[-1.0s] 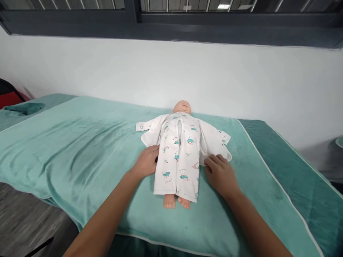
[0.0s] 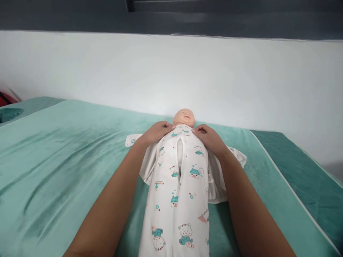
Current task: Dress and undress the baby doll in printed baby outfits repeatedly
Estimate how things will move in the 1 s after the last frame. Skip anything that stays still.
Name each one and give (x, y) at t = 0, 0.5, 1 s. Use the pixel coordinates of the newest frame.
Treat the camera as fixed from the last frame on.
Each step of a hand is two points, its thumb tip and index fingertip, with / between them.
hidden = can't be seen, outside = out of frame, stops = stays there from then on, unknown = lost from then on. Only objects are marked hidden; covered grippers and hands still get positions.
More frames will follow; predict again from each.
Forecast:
left hand: (175, 127)/(173, 132) (173, 125)/(171, 126) (163, 142)/(171, 131)
right hand: (193, 130)/(195, 133) (193, 128)/(195, 130) (203, 140)/(199, 134)

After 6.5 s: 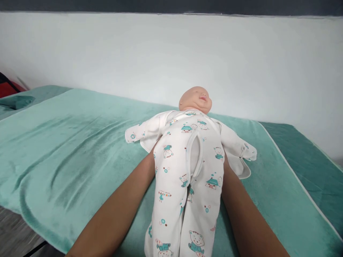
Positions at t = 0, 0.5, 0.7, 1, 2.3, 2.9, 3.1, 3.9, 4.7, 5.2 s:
baby doll: hidden hidden (193, 146) (192, 146) (190, 148) (189, 153) stops
white printed baby shirt: hidden hidden (194, 129) (194, 130) (192, 134) (192, 137) stops
white printed baby pants: hidden hidden (187, 184) (186, 183) (179, 187) (177, 209) stops

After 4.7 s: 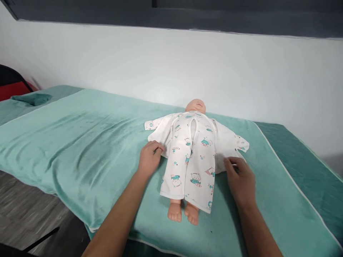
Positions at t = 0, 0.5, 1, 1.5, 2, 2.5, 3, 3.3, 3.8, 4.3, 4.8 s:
white printed baby pants: (190, 162) (190, 162) (190, 162) (190, 162) (190, 162) (190, 162) (190, 175) (188, 177) (186, 178) (188, 174) (188, 175)
left hand: (158, 149)/(164, 152) (154, 141)/(148, 136) (155, 139)/(154, 140) (193, 144)/(195, 146) (188, 151)/(188, 151) (176, 153)/(178, 152) (162, 191)/(165, 186) (167, 194)/(168, 197) (156, 204)/(158, 203) (185, 204)/(192, 196) (188, 206)/(193, 207)
right hand: (225, 158)/(224, 161) (231, 144)/(235, 148) (201, 153)/(200, 156) (201, 133)/(201, 142) (189, 113)/(192, 109) (200, 112)/(199, 109) (186, 200)/(187, 200) (184, 198)/(179, 203) (183, 215)/(179, 222) (206, 210)/(204, 204) (212, 219)/(210, 220)

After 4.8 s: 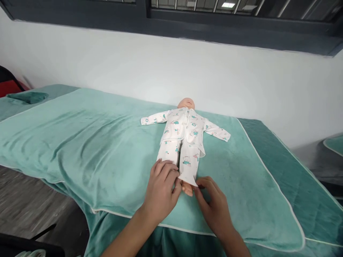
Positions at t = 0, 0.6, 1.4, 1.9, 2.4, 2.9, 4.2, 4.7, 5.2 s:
white printed baby pants: (179, 158) (178, 167) stops
left hand: (178, 178)/(181, 178) (165, 145)/(170, 142) (188, 106)/(187, 109) (187, 105)/(186, 105) (187, 105)/(186, 106) (183, 110)/(185, 106) (184, 114)/(184, 116) (184, 114)/(185, 117) (182, 120)/(185, 119)
right hand: (196, 186)/(195, 187) (204, 143)/(203, 146) (191, 103)/(191, 108) (188, 105)/(187, 108) (185, 109)/(186, 108) (183, 112)/(187, 105) (187, 114)/(188, 115) (185, 119)/(186, 117) (184, 122)/(181, 118)

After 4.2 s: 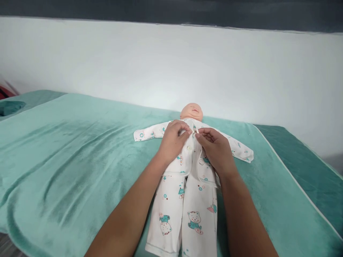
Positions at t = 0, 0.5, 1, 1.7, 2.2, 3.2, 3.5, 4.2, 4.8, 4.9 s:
left hand: (190, 131)/(191, 133) (191, 131)/(192, 135) (188, 138)/(192, 137) (191, 135)/(191, 133) (193, 135)/(193, 135) (189, 137)/(192, 138) (189, 135)/(191, 138) (189, 136)/(192, 138) (189, 132)/(191, 132) (190, 132)/(192, 132)
right hand: (196, 133)/(196, 132) (192, 139)/(193, 134) (191, 142)/(187, 136) (199, 137)/(196, 138) (196, 137)/(195, 136) (197, 140)/(194, 138) (197, 138)/(195, 137) (196, 138)/(195, 137) (196, 138)/(196, 140) (196, 137)/(196, 142)

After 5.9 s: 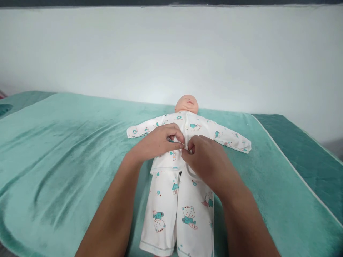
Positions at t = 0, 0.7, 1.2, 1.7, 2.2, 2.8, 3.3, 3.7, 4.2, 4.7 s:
left hand: (183, 144)/(183, 146) (186, 141)/(183, 142) (186, 143)/(182, 142) (187, 144)/(183, 142) (185, 148)/(184, 144) (179, 124)/(186, 120) (181, 119)/(190, 112) (180, 120)/(190, 113) (180, 119)/(189, 113) (178, 117)/(183, 112)
right hand: (187, 150)/(193, 153) (187, 137)/(194, 151) (189, 133)/(192, 146) (188, 132)/(189, 142) (188, 131)/(189, 142) (199, 125)/(194, 122) (188, 120)/(185, 116) (190, 119)/(186, 116) (189, 120)/(182, 118) (191, 120)/(187, 111)

